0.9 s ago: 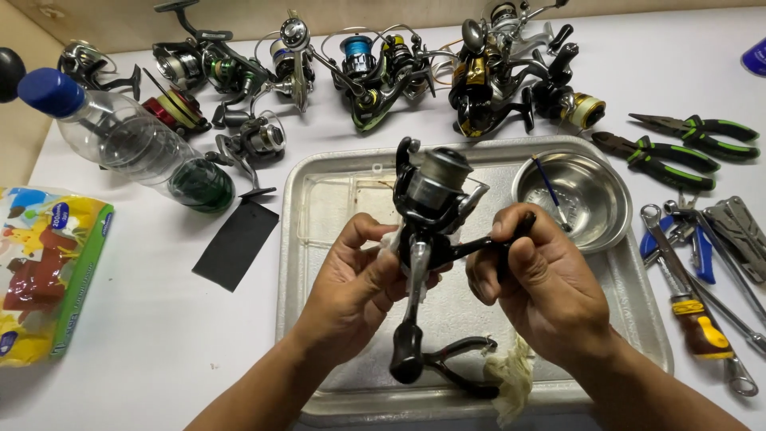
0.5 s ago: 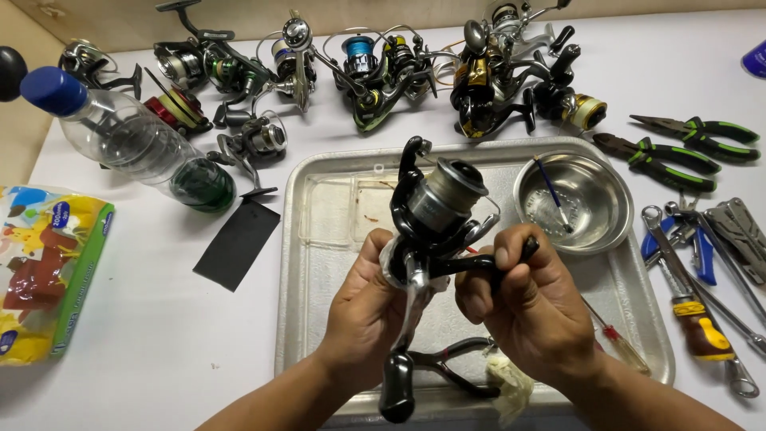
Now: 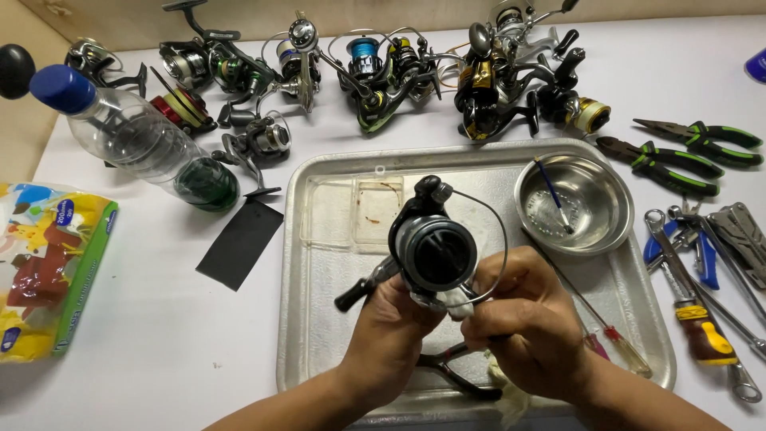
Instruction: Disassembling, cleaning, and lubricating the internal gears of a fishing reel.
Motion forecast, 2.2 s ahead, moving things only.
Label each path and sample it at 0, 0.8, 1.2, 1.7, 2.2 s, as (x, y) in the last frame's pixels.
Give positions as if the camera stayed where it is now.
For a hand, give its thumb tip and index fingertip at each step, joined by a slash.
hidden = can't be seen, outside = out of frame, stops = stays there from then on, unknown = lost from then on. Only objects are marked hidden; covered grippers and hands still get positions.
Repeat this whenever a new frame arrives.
black and silver spinning reel: (431, 261) (415, 271) (478, 205) (489, 204) (492, 245)
crumpled white tissue: (456, 299) (469, 285) (422, 285) (383, 265) (338, 243)
left hand: (452, 302)/(457, 296) (449, 305)/(468, 277) (410, 274)/(433, 266) (447, 306)/(431, 290) (368, 226)/(356, 229)
right hand: (470, 320)/(471, 330) (450, 334)/(453, 332) (512, 305)/(508, 299) (553, 259)/(538, 253) (543, 272)/(530, 277)

